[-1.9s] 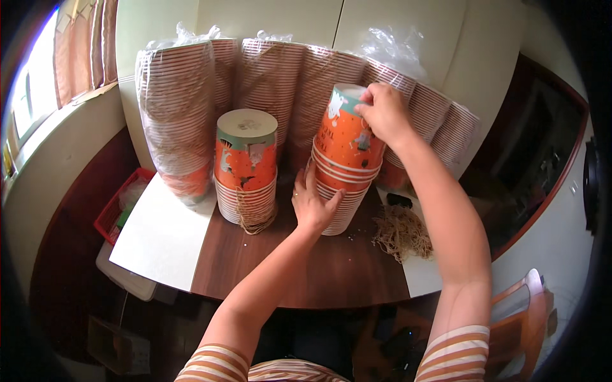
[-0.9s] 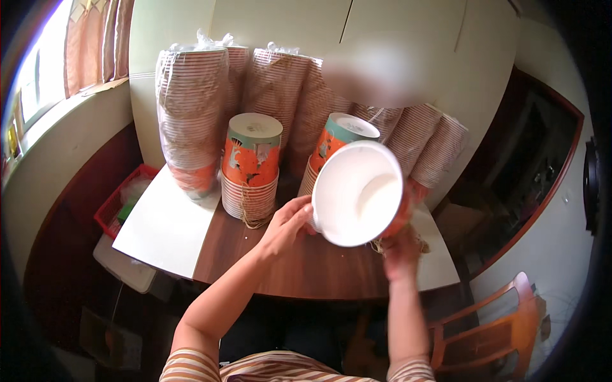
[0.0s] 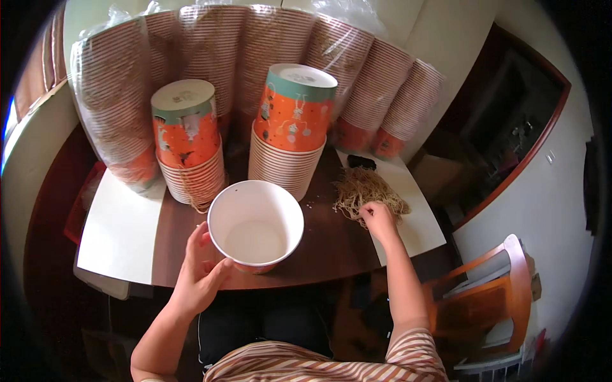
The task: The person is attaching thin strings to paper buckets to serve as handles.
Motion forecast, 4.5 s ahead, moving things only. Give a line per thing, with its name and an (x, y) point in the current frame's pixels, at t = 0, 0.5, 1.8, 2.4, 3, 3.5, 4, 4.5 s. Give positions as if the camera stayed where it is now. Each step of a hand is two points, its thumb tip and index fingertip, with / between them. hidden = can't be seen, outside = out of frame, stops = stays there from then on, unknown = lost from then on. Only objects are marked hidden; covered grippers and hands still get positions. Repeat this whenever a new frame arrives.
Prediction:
thin twine string: hidden (346, 205) (419, 118) (382, 179) (360, 250) (335, 265) (343, 246) (348, 240)
left hand: (230, 260)/(207, 224) (247, 302)/(246, 290) (263, 310)/(264, 301) (283, 309)/(287, 295) (298, 320)/(303, 322) (307, 305)/(305, 283) (304, 300)/(307, 290) (320, 292)/(322, 287)
right hand: (361, 209)/(363, 210) (349, 201)/(351, 201) (447, 74)/(439, 77) (425, 161)/(410, 171) (388, 234)/(376, 240) (351, 248)/(337, 253) (366, 232)/(352, 237) (367, 230)/(355, 234)

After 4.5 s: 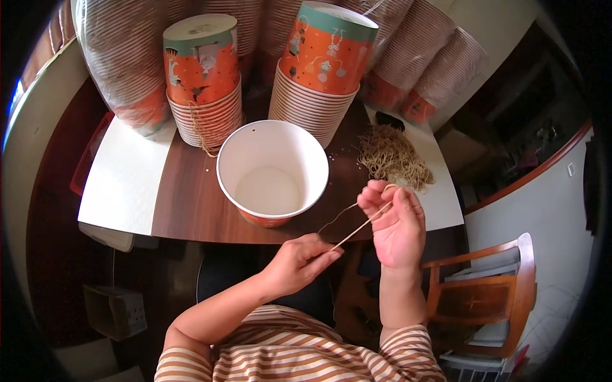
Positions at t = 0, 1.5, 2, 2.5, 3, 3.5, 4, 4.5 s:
orange paper bucket: (273, 173) (273, 173) (273, 173) (273, 173) (273, 175) (290, 198) stops
thin twine string: (377, 201) (337, 216) (336, 216) (328, 224) (322, 206) (328, 166) stops
left hand: (336, 256)/(338, 251) (302, 261)/(308, 266) (300, 269)/(301, 269) (283, 280)/(293, 267) (247, 128)/(247, 116) (232, 176)/(240, 173) (234, 172)/(243, 169) (236, 170)/(244, 167)

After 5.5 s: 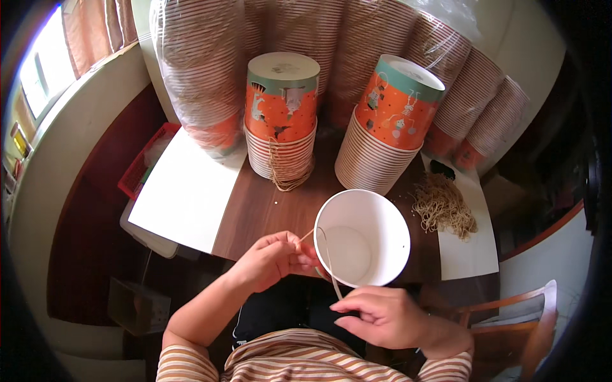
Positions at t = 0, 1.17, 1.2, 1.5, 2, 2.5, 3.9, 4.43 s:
orange paper bucket: (361, 239) (367, 220) (366, 219) (338, 210) (324, 202) (323, 203) (322, 201) (319, 200)
thin twine string: (327, 252) (338, 255) (338, 255) (334, 259) (327, 268) (324, 262) (321, 247) (321, 247)
left hand: (292, 243)/(298, 249) (325, 269)/(331, 255) (325, 268)/(332, 255) (329, 266)/(331, 257) (325, 261)/(327, 264) (322, 258)/(323, 258) (308, 256)/(306, 254) (308, 253)/(313, 252)
right hand: (342, 316)/(339, 304) (332, 275)/(334, 271) (333, 275)/(335, 271) (339, 266)/(343, 263) (335, 253)/(328, 250) (334, 253)/(322, 250) (329, 249)/(323, 244) (330, 242)/(336, 239)

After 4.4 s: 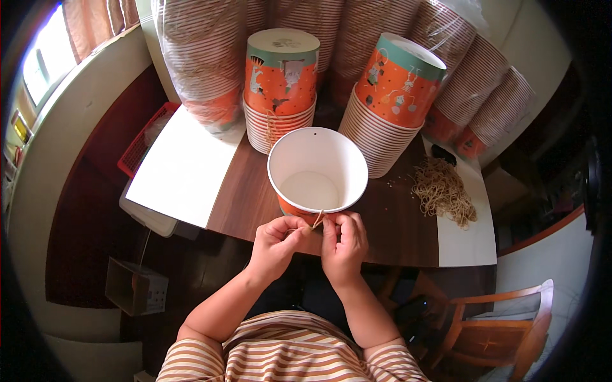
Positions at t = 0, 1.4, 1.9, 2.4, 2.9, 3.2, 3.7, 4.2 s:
orange paper bucket: (317, 175) (317, 169) (331, 169) (337, 172) stops
thin twine string: (317, 223) (313, 250) (335, 255) (344, 250) (341, 257) (343, 264) (340, 250) (343, 248)
left hand: (304, 228)/(309, 228) (306, 264)/(310, 265) (297, 279)/(304, 276) (282, 255)/(307, 281) (289, 275)/(298, 285) (294, 279)/(298, 286) (296, 269)/(298, 268) (302, 272)/(305, 279)
right hand: (327, 218)/(332, 216) (320, 204)/(309, 213) (359, 202)/(352, 206) (285, 303)/(285, 258) (338, 257)/(342, 259) (340, 264)/(345, 247) (303, 281)/(304, 268) (312, 274)/(311, 268)

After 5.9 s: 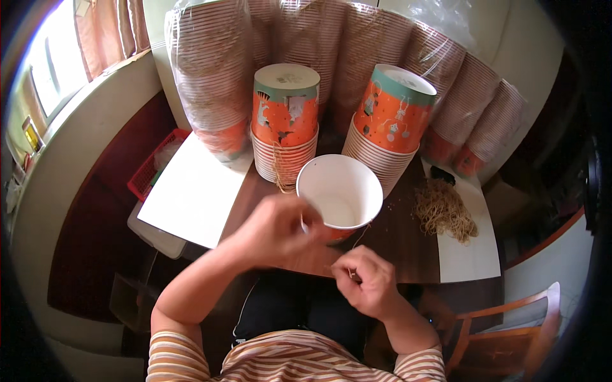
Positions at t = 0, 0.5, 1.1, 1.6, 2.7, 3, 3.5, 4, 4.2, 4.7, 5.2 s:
orange paper bucket: (338, 196) (345, 222) (351, 231) (351, 230) (350, 230) (347, 227) (328, 223) stops
thin twine string: (358, 243) (355, 213) (377, 225) (377, 226) (321, 229) (315, 251) (328, 251) (313, 240) (311, 240) (327, 214) (327, 221)
left hand: (320, 236)/(315, 224) (309, 219)/(310, 201) (300, 232)/(302, 225) (301, 234)/(302, 228) (292, 232)/(294, 232) (274, 254)/(276, 254) (295, 241)/(299, 243) (296, 241)/(304, 242) (302, 245)/(310, 241) (295, 237)/(307, 237) (300, 241)/(308, 241)
right hand: (337, 271)/(339, 266) (347, 214)/(346, 211) (322, 225)/(323, 224) (320, 226)/(319, 224) (322, 237)/(322, 216) (335, 280)/(328, 255) (345, 248)/(331, 239) (305, 237)/(301, 231) (303, 237)/(296, 228) (305, 250)/(306, 244) (347, 245)/(347, 242)

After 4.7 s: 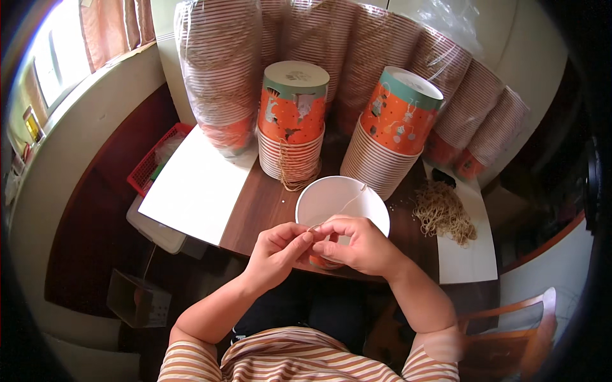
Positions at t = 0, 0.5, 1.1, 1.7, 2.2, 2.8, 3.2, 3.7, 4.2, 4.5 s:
orange paper bucket: (340, 221) (340, 220) (340, 220) (333, 218) (312, 211) (303, 210) (302, 211) (303, 211) (304, 209) (297, 211)
thin twine string: (338, 212) (338, 218) (339, 221) (327, 236) (306, 215) (300, 218) (301, 218) (300, 218) (300, 219) (294, 222)
left hand: (307, 233)/(317, 234) (311, 237)/(319, 237) (316, 255)/(318, 250) (311, 263)/(312, 260) (310, 264)/(307, 261) (305, 266)/(302, 262) (305, 267)/(305, 260) (301, 272)/(301, 266) (297, 263)/(300, 263) (298, 264)/(302, 265)
right hand: (316, 246)/(316, 241) (357, 243)/(357, 240) (337, 253)/(338, 251) (333, 267)/(334, 262) (321, 260)/(318, 255) (324, 259)/(316, 256) (318, 261)/(310, 254) (314, 257)/(307, 254) (320, 253)/(314, 256) (321, 249)/(322, 252)

